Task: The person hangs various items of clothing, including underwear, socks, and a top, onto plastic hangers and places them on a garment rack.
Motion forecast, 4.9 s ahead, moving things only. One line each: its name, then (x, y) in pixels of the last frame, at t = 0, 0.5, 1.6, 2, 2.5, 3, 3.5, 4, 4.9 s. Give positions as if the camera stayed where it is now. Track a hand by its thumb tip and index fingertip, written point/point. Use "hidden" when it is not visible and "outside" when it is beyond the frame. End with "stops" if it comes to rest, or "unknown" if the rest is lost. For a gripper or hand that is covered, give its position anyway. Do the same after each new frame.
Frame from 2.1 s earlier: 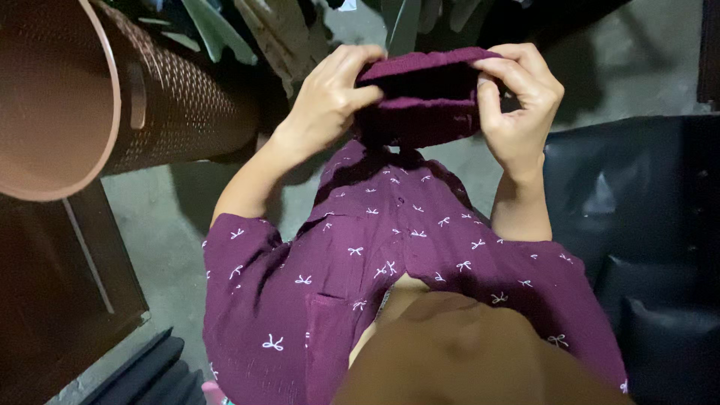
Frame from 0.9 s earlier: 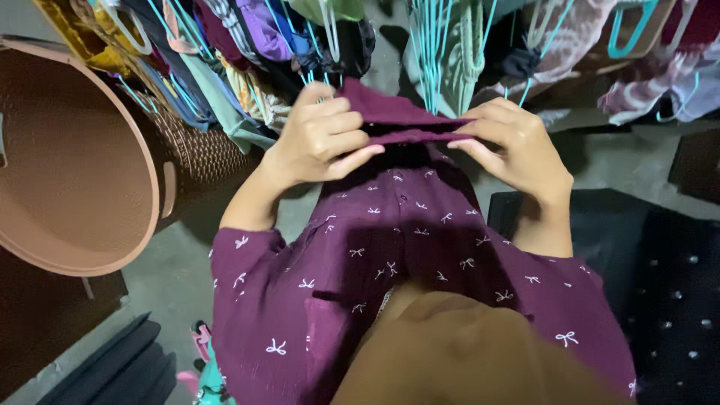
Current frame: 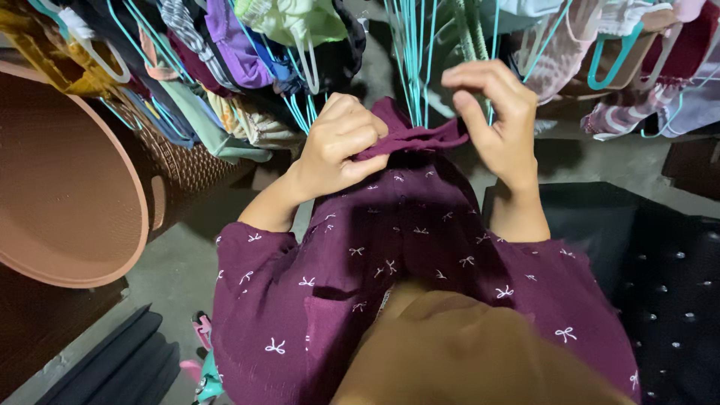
maroon underwear: (405, 133) (389, 130) (382, 161) (394, 163) (447, 192) (458, 227) (434, 210) (415, 209) (427, 165)
teal hanger: hidden (424, 47) (438, 75) (461, 124) (519, 178) (484, 225) (487, 224) (474, 235) (496, 167)
left hand: (385, 157)/(373, 142) (380, 170)/(367, 150) (367, 195)/(361, 168) (394, 193)/(396, 178) (441, 231)/(443, 215) (445, 248)/(448, 227) (434, 255)/(433, 239) (441, 245)/(420, 237) (379, 147)/(395, 131)
right hand: (456, 97)/(450, 83) (421, 58)/(444, 33) (442, 120)/(445, 90) (470, 158)/(472, 142) (518, 190)/(525, 159) (483, 221)/(463, 222) (466, 243)/(460, 232) (468, 245)/(460, 237) (502, 156)/(487, 155)

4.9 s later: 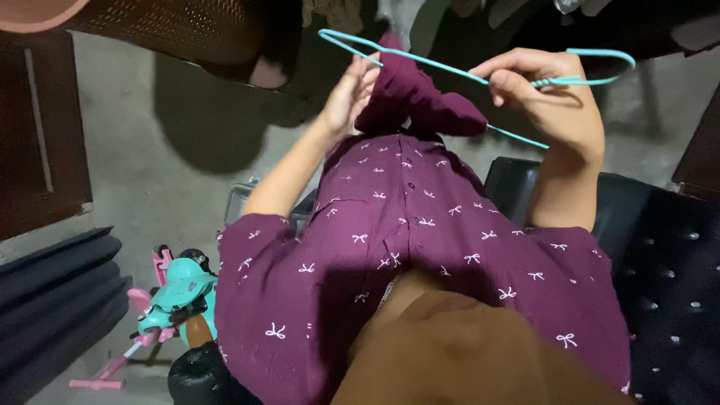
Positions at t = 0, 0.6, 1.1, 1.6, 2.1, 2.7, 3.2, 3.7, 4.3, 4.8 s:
maroon underwear: (414, 96) (386, 77) (419, 101) (403, 79) (400, 92) (393, 88) (375, 121) (359, 13) outside outside
teal hanger: (484, 90) (498, 79) (475, 89) (462, 37) (439, 48) (432, 73) (409, 114) (383, 19) outside outside
left hand: (365, 62)/(386, 51) (332, 35)/(326, 38) (376, 107)/(389, 91) (330, 78)/(353, 61) (308, 77)/(330, 64) (304, 96)/(327, 83) (344, 83)/(338, 47) (330, 27)/outside outside outside
right hand: (492, 76)/(477, 74) (516, 65)/(501, 70) (447, 86)/(441, 67) (473, 91)/(505, 81) (470, 80)/(478, 77) (497, 93)/(514, 75) (426, 131)/(409, 113) (389, 52)/(389, 8) outside outside

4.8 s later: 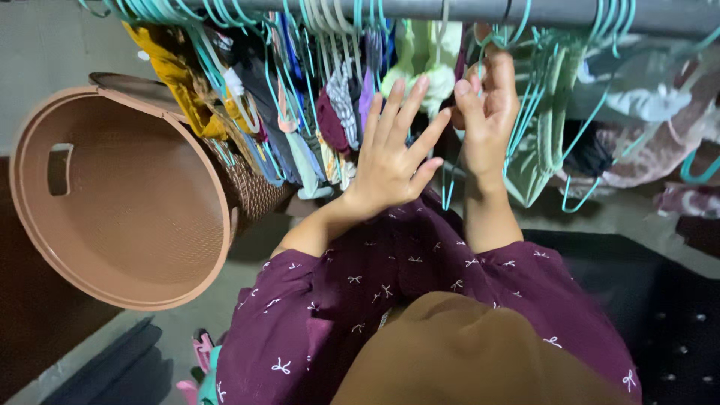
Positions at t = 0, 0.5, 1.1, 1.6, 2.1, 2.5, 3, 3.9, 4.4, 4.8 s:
teal hanger: (467, 101) (477, 65) hidden hidden hidden hidden hidden hidden hidden hidden
small white garment: hidden hidden hidden (218, 197) (218, 197) (216, 196) (213, 188) (182, 217) (197, 238) (278, 224)
left hand: (441, 157)/(449, 111) (465, 134)/(466, 90) (378, 193)/(379, 145) (194, 262)/(170, 247) (163, 214)/(161, 200) (180, 220)/(171, 199) (182, 223)/(172, 204) (185, 254)/(191, 233) (192, 256)/(177, 217) (291, 261)/(248, 219)
right hand: (461, 82)/(484, 39) (485, 55)/(478, 19) (456, 175)/(463, 132) (188, 240)/(170, 230) unknown

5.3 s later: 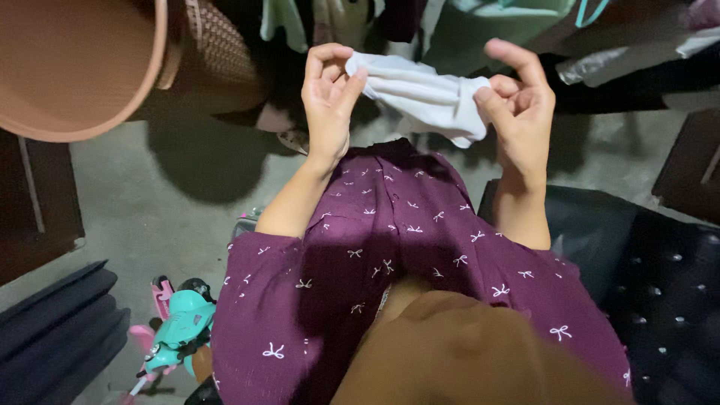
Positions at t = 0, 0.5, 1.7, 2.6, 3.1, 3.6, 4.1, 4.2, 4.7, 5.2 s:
small white garment: (419, 96) (456, 71) (420, 100) (443, 60) (440, 27) outside (429, 2) (430, 9) (430, 78) (448, 101)
teal hanger: hidden hidden hidden (472, 20) (457, 40) (435, 54) (434, 52) (436, 49) (438, 62) (458, 92)
left hand: (367, 74)/(348, 50) (414, 117)/(414, 67) (429, 143)/(422, 126) (451, 87)/(448, 59) (443, 57)/outside (411, 44)/(439, 1) (416, 52)/(444, 16) (419, 65)/(446, 34) (426, 109)/(446, 91) (448, 141)/(465, 127)
right hand: (477, 92)/(493, 54) (478, 93)/(513, 25) (457, 13)/outside (486, 45)/(502, 24) (461, 58)/(471, 34) (458, 73)/(467, 50) (459, 84)/(479, 47) (460, 85)/(487, 42) (469, 101)/(501, 61) (478, 131)/(521, 87)

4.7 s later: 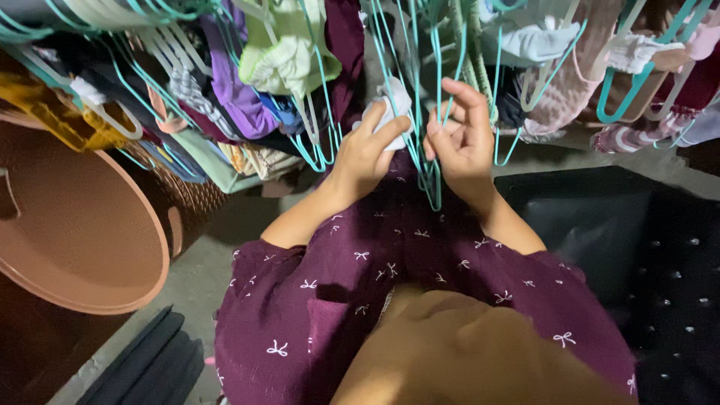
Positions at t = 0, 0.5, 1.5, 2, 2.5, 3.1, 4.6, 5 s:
small white garment: (389, 113) (414, 127) (434, 155) (437, 162) (440, 118) (448, 116) (419, 142) (412, 178)
teal hanger: (394, 96) (422, 116) (440, 130) (441, 114) (447, 95) (435, 78) (415, 127) (406, 144)
left hand: (394, 140)/(406, 121) (424, 162)/(436, 147) (441, 169)/(450, 160) (438, 170)/(447, 145) (450, 118)/(446, 95) (460, 127)/(458, 110) (424, 141)/(419, 125) (424, 179)/(419, 165)
right hand: (431, 125)/(450, 83) (449, 149)/(477, 101) (467, 138)/(481, 100) (477, 120)/(500, 85) (478, 89)/(512, 39) (499, 63)/(515, 26) (460, 165)/(469, 135) (458, 166)/(489, 129)

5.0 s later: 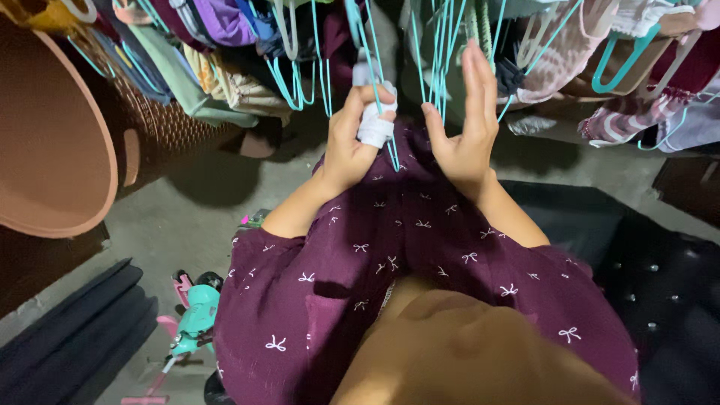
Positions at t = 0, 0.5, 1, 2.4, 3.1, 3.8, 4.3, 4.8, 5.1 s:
small white garment: (376, 110) (334, 134) (294, 135) (263, 132) (272, 122) (260, 144) (264, 117) (263, 104) (263, 95)
teal hanger: (374, 70) (339, 92) (399, 111) (331, 121) (311, 123) (290, 127) (292, 135) (283, 117) (277, 104)
left hand: (389, 113)/(385, 96) (354, 149)/(347, 120) (338, 150)/(284, 112) (266, 165)/(249, 155) (275, 213)/(269, 206) (267, 223)/(258, 212) (286, 155)/(262, 129) (258, 98)/(238, 80) (270, 109)/(258, 92)
right hand: (428, 105)/(465, 55) (324, 114)/(326, 68) (436, 121)/(424, 108) (368, 133)/(358, 122) (316, 47)/(330, 46) (280, 64)/(294, 66) (271, 68)/(284, 79) unknown

